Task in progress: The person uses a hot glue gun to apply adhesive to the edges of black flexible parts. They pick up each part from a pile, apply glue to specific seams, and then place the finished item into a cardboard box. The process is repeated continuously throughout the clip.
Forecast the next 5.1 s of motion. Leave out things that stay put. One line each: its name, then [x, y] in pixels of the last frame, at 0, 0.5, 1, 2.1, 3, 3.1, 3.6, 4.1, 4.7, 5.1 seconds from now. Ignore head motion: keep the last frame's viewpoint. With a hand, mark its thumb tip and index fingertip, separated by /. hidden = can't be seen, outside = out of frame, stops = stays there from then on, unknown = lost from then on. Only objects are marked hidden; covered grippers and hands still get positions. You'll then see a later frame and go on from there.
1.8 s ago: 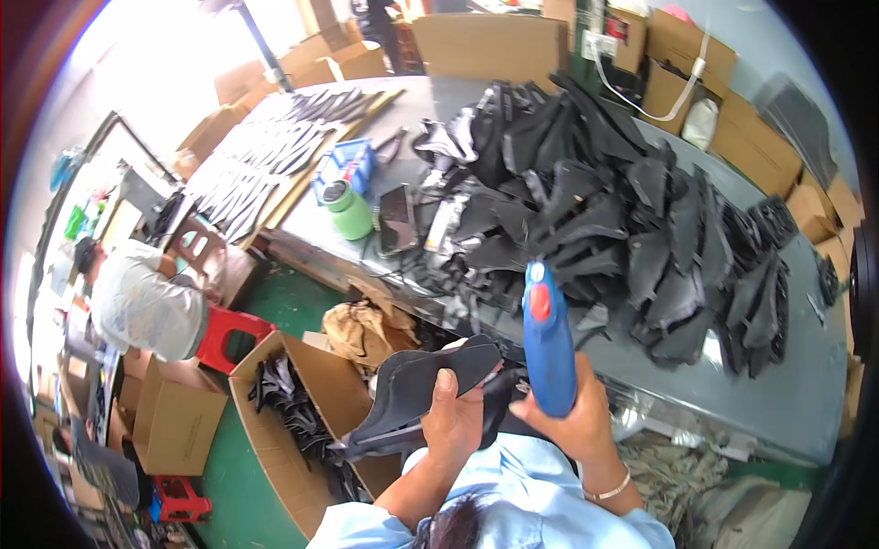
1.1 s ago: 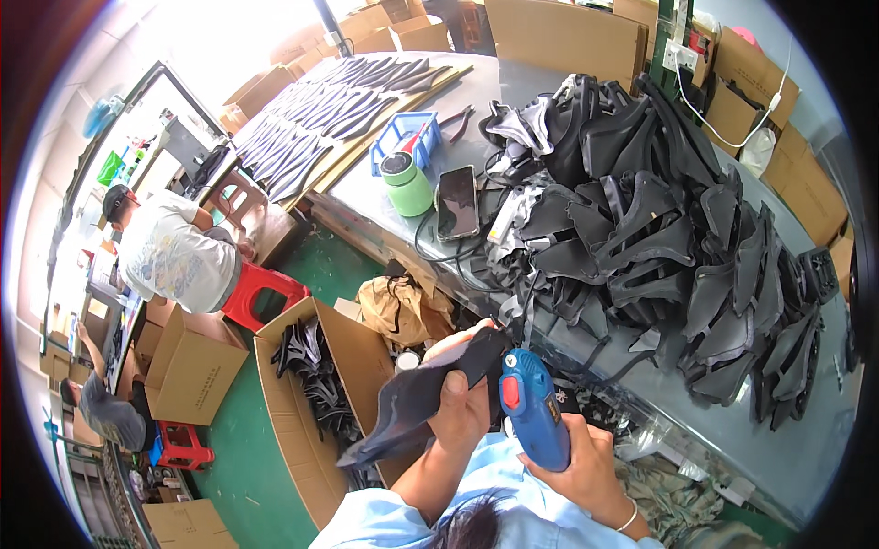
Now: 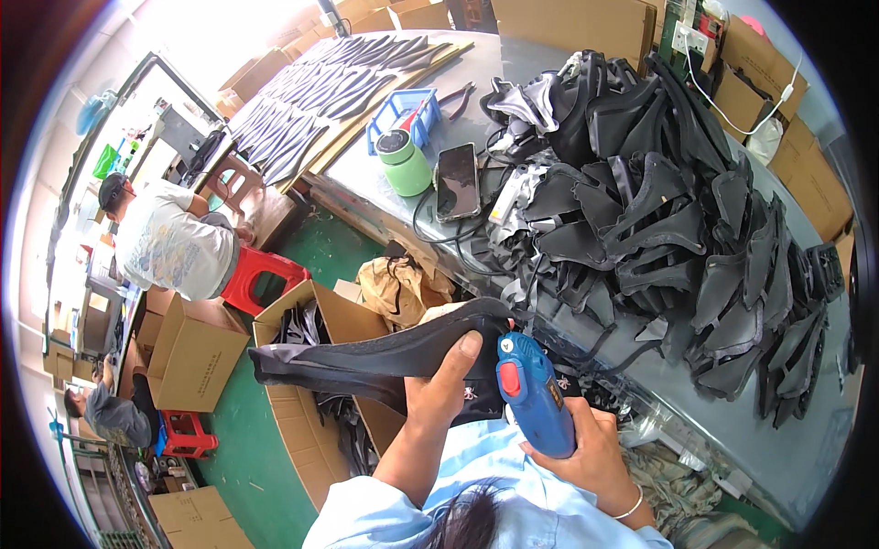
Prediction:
blue hot glue gun with red button: [533, 394] [526, 399] [519, 406] [536, 396] [541, 410] [538, 412] [521, 418] [515, 406] [522, 402] [517, 399]
black V-shaped flexible part: [391, 357] [379, 290] [432, 346] [407, 381] [379, 350] [377, 347] [375, 343] [404, 334] [429, 363] [426, 371]
left hand: [475, 341]/[472, 308] [472, 359]/[485, 333] [517, 359]/[522, 338] [445, 343]/[442, 305] [457, 363]/[471, 340] [460, 367]/[474, 344] [474, 378]/[494, 352] [466, 364]/[488, 317] [429, 339]/[410, 304] [448, 357]/[430, 320]
right hand: [521, 451]/[553, 409] [534, 444]/[557, 410] [516, 462]/[540, 425] [529, 453]/[560, 410] [554, 450]/[570, 417] [554, 449]/[568, 420] [541, 455]/[555, 426] [528, 450]/[544, 416] [523, 451]/[546, 414] [513, 451]/[541, 413]

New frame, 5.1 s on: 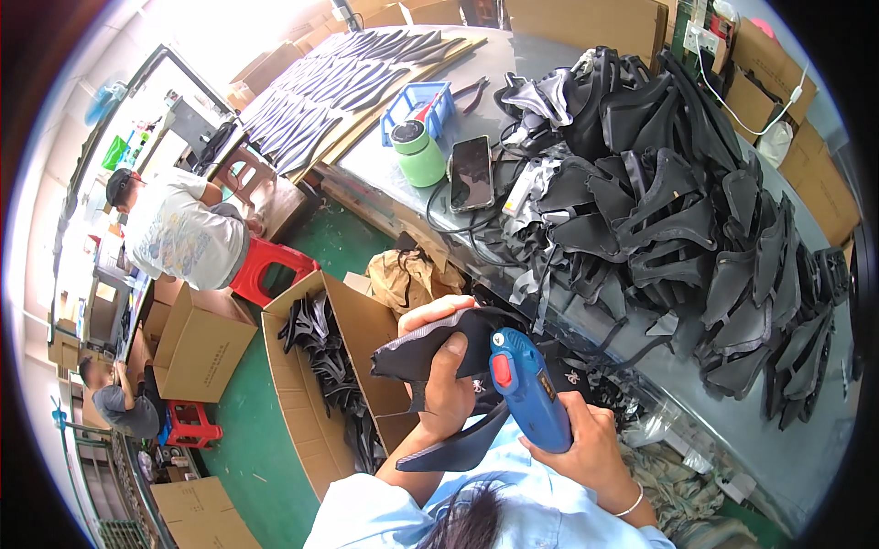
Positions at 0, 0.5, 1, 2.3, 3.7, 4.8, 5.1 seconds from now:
blue hot glue gun with red button: [529, 390] [528, 389] [526, 391] [604, 312] [528, 390] [530, 393] [557, 387]
black V-shaped flexible part: [439, 357] [440, 352] [422, 432] [499, 344] [389, 340] [386, 317] [318, 412]
left hand: [462, 343]/[445, 306] [475, 347]/[477, 306] [495, 392]/[514, 361] [485, 373]/[506, 363] [426, 378]/[423, 340] [396, 350]/[396, 335] [319, 407]/[326, 397]
right hand: [524, 442]/[553, 404] [538, 437]/[559, 400] [536, 435]/[559, 398] [564, 382]/[590, 349] [522, 440]/[552, 400] [539, 435]/[557, 401] [553, 435]/[572, 401]

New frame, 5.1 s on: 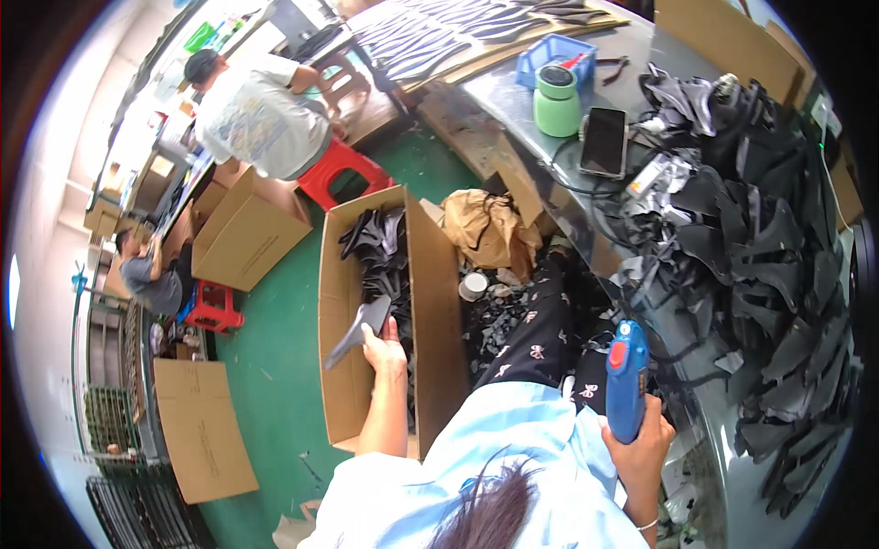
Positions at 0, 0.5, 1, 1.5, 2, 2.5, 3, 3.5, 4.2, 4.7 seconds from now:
blue hot glue gun with red button: [626, 380] [628, 376] [667, 389] [748, 344] [737, 348] [601, 384] [598, 384] [696, 328] [659, 352] [613, 381]
black V-shaped flexible part: [771, 249] [771, 249] [782, 244] [673, 333] [634, 370] [606, 294] [613, 291] [613, 394] [575, 315] [554, 322]
left hand: [362, 324]/[373, 316] [595, 281]/[598, 286] [748, 250]/[744, 226] [616, 376]/[620, 357] [598, 314]/[625, 334] [529, 339]/[577, 287] [544, 382]/[576, 306] [601, 367]/[608, 352] [570, 305]/[618, 280] [542, 322]/[579, 266]
right hand: [603, 427]/[636, 399] [607, 421]/[643, 396] [636, 413]/[672, 408] [704, 361]/[733, 365] [690, 375]/[713, 365] [580, 429]/[619, 403] [570, 434]/[612, 406] [648, 381]/[687, 355] [613, 401]/[658, 375] [582, 432]/[629, 400]

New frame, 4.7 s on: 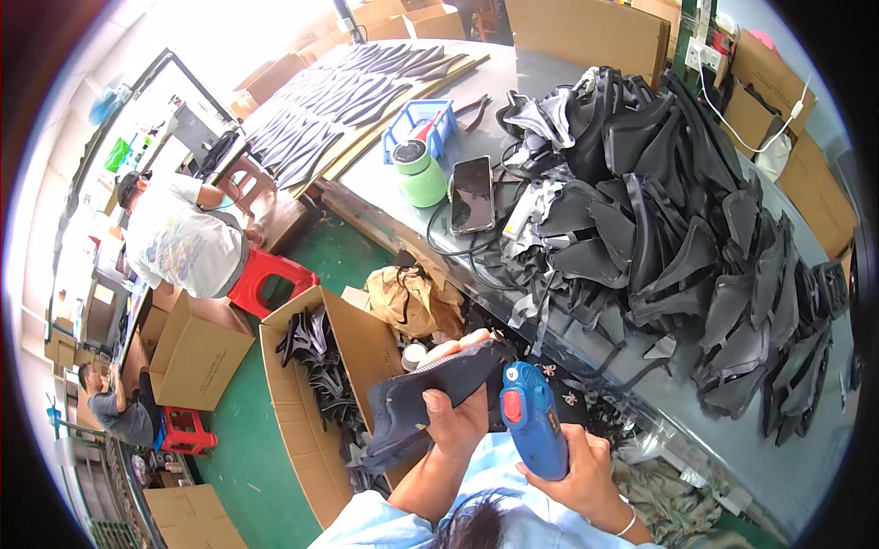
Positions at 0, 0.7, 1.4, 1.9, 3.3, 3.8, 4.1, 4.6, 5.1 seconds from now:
blue hot glue gun with red button: [533, 419] [539, 420] [534, 424] [531, 423] [535, 393] [542, 406] [535, 413] [538, 414] [532, 426]
black V-shaped flexible part: [426, 398] [395, 373] [389, 396] [382, 377] [458, 376] [419, 389] [415, 398] [399, 375] [377, 341]
left hand: [423, 397]/[448, 338] [433, 366]/[457, 335] [456, 383]/[452, 343] [477, 378]/[480, 353] [513, 427]/[542, 379] [454, 349]/[455, 325] [465, 361]/[463, 327] [475, 374]/[485, 349] [472, 390]/[485, 365]
right hand: [519, 470]/[553, 431] [542, 465]/[566, 427] [536, 467]/[559, 429] [534, 468]/[556, 431] [523, 454]/[549, 412] [531, 458]/[564, 419] [531, 465]/[560, 426] [540, 460]/[564, 425] [548, 462]/[562, 435]

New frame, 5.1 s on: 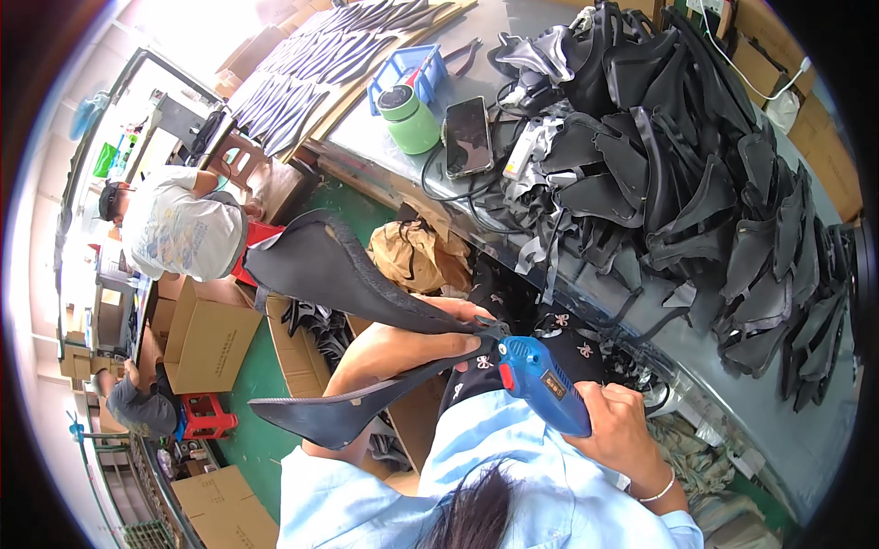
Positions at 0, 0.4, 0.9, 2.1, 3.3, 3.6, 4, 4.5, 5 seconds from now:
blue hot glue gun with red button: [544, 384] [529, 391] [535, 375] [530, 375] [549, 316] [548, 318] [582, 299] [539, 388] [533, 391]
black V-shaped flexible part: [365, 302] [383, 313] [407, 318] [435, 344] [467, 420] [467, 420] [499, 422] [439, 368] [454, 378]
left hand: [474, 348]/[487, 319] [500, 356]/[517, 331] [410, 303]/[391, 257] [468, 336]/[469, 291] [545, 395]/[553, 374] [542, 396]/[552, 375] [550, 404]/[560, 378] [485, 340]/[486, 293] [500, 355]/[515, 316]
right hand: [563, 423]/[577, 394] [549, 432]/[563, 401] [541, 421]/[561, 388] [541, 422]/[565, 383] [546, 378]/[577, 330] [555, 382]/[579, 330] [558, 365]/[591, 322] [558, 431]/[570, 396] [549, 437]/[563, 400]

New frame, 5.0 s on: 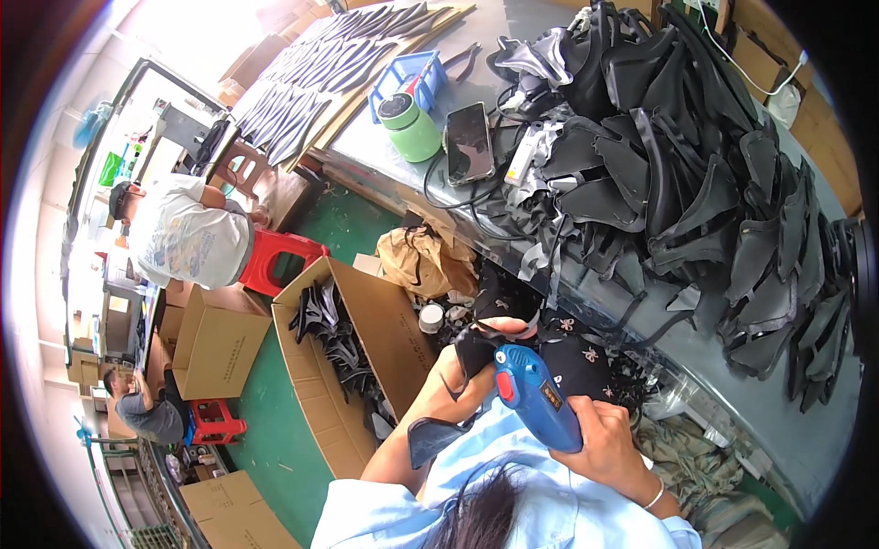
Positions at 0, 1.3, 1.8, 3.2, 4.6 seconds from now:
blue hot glue gun with red button: [537, 397] [558, 365] [549, 376] [569, 370] [717, 308]
black V-shaped flexible part: [457, 384] [426, 310] [409, 320] [343, 423] hidden
black V-shaped flexible part: [702, 207] [702, 207] [702, 207] [702, 207] [627, 282]
left hand: [503, 362]/[518, 322] [429, 350]/[432, 308] [431, 358]/[441, 316] [342, 424]/[352, 414] [592, 343]/[595, 328]
right hand: [553, 442]/[567, 405] [547, 419]/[579, 375] [553, 427]/[577, 384] [566, 418]/[584, 384] [671, 339]/[694, 327]

